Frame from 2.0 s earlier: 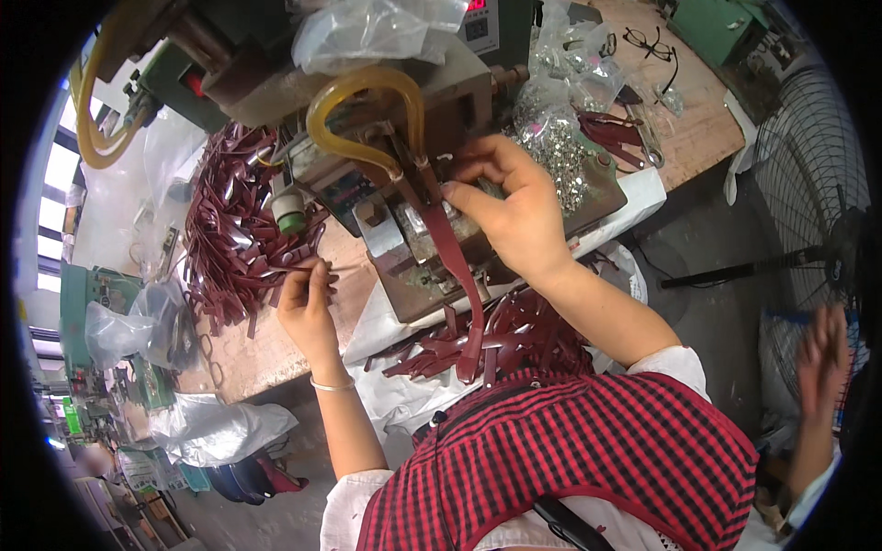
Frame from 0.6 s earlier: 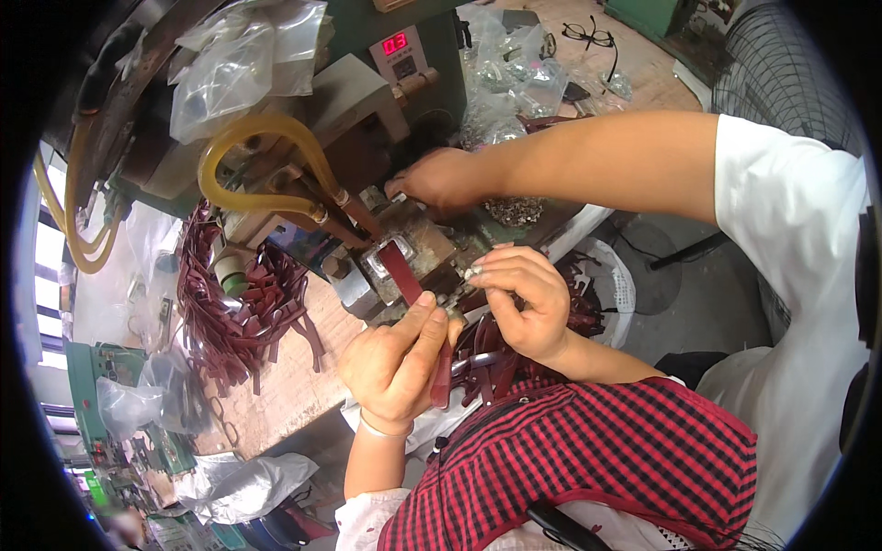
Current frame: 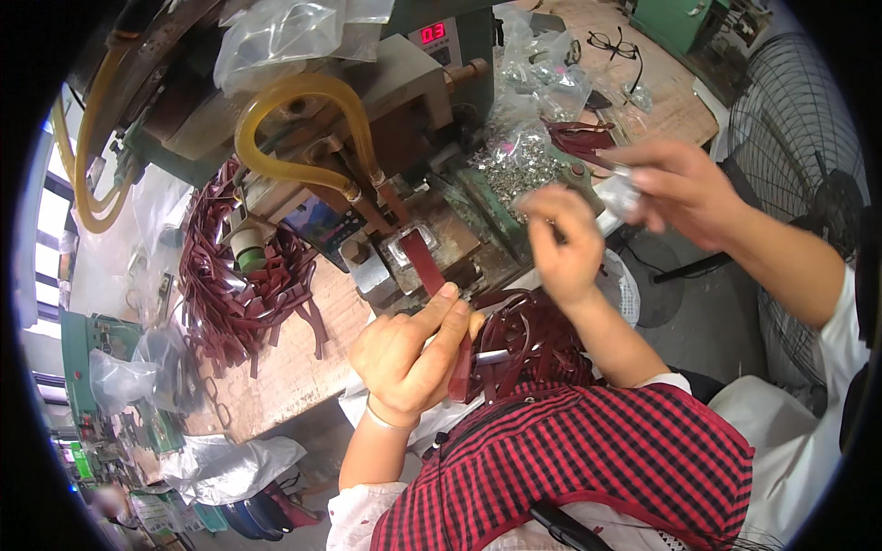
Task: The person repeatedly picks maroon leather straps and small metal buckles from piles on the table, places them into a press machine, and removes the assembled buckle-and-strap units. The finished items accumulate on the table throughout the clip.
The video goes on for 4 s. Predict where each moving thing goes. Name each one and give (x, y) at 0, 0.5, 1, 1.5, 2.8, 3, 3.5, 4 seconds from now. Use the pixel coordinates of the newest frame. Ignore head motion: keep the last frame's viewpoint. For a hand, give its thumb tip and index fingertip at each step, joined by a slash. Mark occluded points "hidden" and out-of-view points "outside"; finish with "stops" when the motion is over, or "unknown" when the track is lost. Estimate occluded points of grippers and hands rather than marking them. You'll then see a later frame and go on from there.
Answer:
maroon leather strap: (434, 282) (449, 279) (459, 303) (459, 303) hidden hidden hidden hidden
maroon leather strap: hidden hidden hidden (327, 291) (426, 280) (446, 306) stops
left hand: (472, 316)/(465, 305) (473, 318)/(463, 303) (285, 308)/(274, 311) (333, 303)/(318, 309) (460, 305)/(456, 297) (379, 376)/(372, 372) (283, 314)/(282, 305) (281, 294)/(278, 285)
right hand: (538, 214)/(528, 208) (540, 212)/(547, 196) (525, 182)/(531, 176) (530, 194)/(529, 183) (476, 169)/(476, 160) (516, 175)/(513, 165) (522, 171)/(523, 161) (434, 212)/(429, 190)

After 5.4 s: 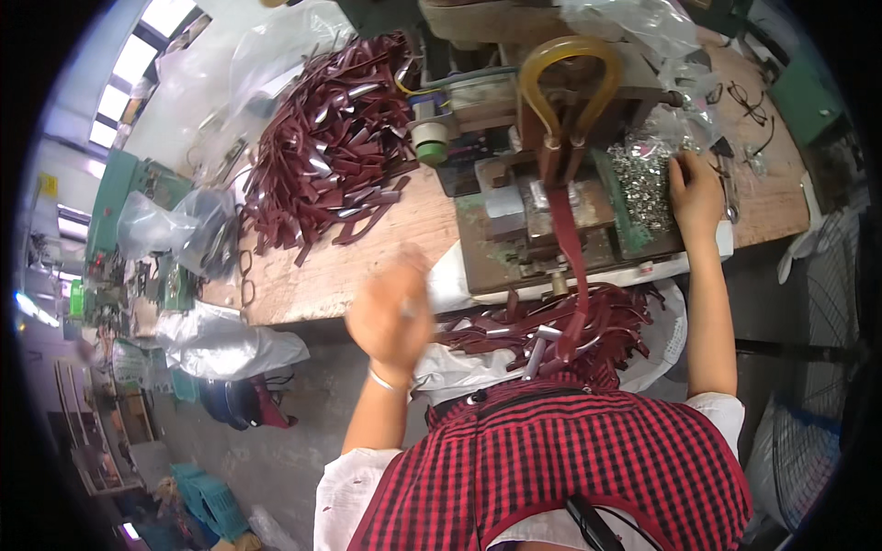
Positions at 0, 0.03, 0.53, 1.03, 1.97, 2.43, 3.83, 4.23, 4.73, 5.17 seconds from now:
maroon leather strap: hidden hidden hidden (378, 193) (488, 242) (547, 243) (554, 266) (564, 278) hidden hidden
maroon leather strap: hidden hidden hidden hidden hidden hidden hidden (383, 194) (544, 246) (544, 234)
small metal buckle: hidden hidden hidden hidden hidden hidden (567, 148) (536, 177) (544, 188) hidden
left hand: (418, 265)/(416, 257) (390, 254)/(387, 247) (336, 215)/(339, 203) (360, 182)/(356, 174) (496, 277)/(483, 262) (574, 287)/(566, 277) (346, 201)/(342, 175) (349, 199)/(350, 195) (573, 292)/(584, 275) (573, 278)/(580, 264)
right hand: (673, 164)/(676, 162) (669, 164)/(672, 161) (678, 185)/(677, 173) (558, 176)/(559, 154) (656, 219)/(668, 206) (643, 173)/(647, 169) (597, 177)/(602, 143) (542, 184)/(551, 139) (637, 188)/(643, 180) (613, 174)/(614, 159)

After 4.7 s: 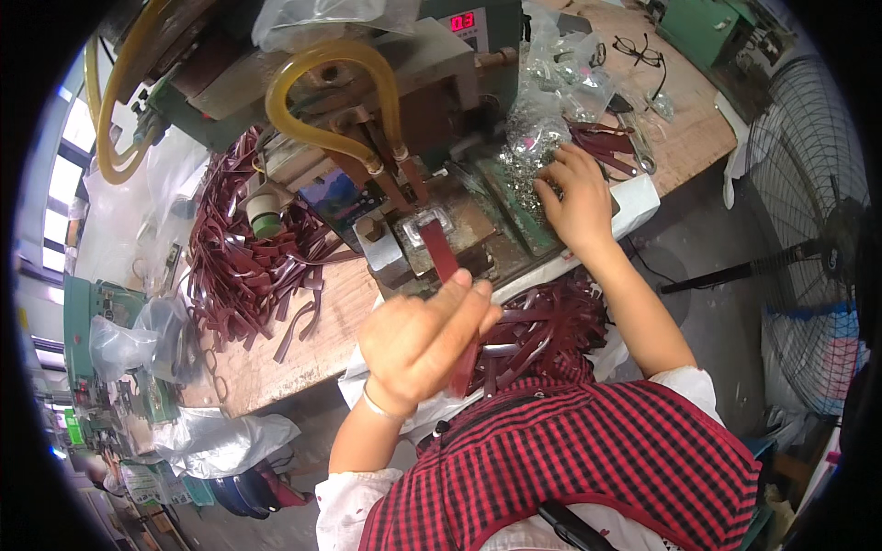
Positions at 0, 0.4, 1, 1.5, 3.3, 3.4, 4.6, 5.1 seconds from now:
maroon leather strap: (449, 270) (448, 258) (471, 283) (471, 283) hidden hidden hidden hidden
maroon leather strap: hidden hidden (322, 252) (288, 285) (472, 286) (472, 286) (475, 292) hidden
maroon leather strap: hidden hidden hidden hidden hidden hidden (305, 247) (449, 262)
left hand: (486, 306)/(485, 289) (485, 291)/(481, 279) (316, 271)/(313, 260) (274, 277)/(271, 262) (292, 365)/(287, 355) (233, 361)/(226, 352) (281, 273)/(281, 255) (474, 286)/(473, 279)
right hand: (543, 181)/(547, 171) (516, 175)/(512, 160) (529, 145)/(530, 138) (531, 196)/(535, 179) (567, 167)/(565, 160) (582, 164)/(578, 156) (428, 207)/(430, 166) (539, 171)/(539, 156)

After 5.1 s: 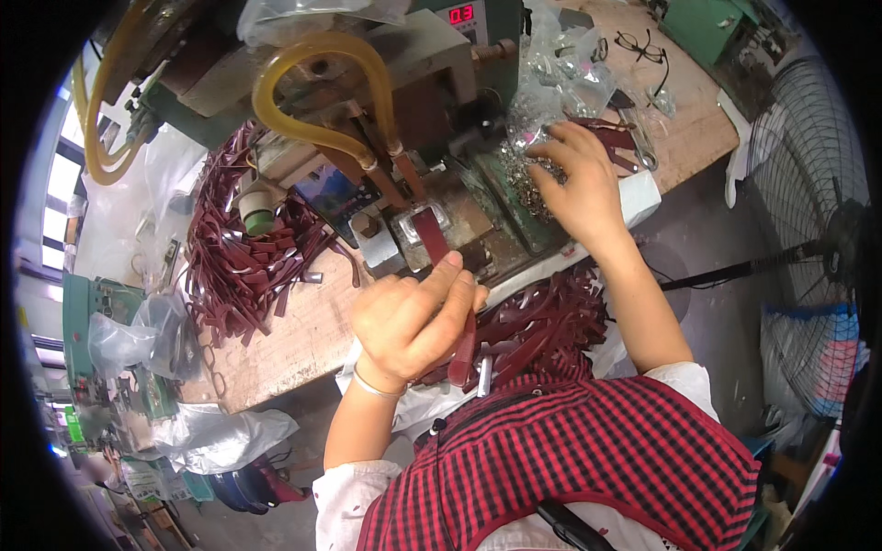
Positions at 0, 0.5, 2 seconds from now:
maroon leather strap: (444, 259) (440, 256) (476, 287)
left hand: (470, 284)/(468, 277) (462, 302)/(461, 281) (244, 290)/(254, 275)
right hand: (537, 167)/(537, 152) (518, 167)/(516, 153) (425, 210)/(433, 160)

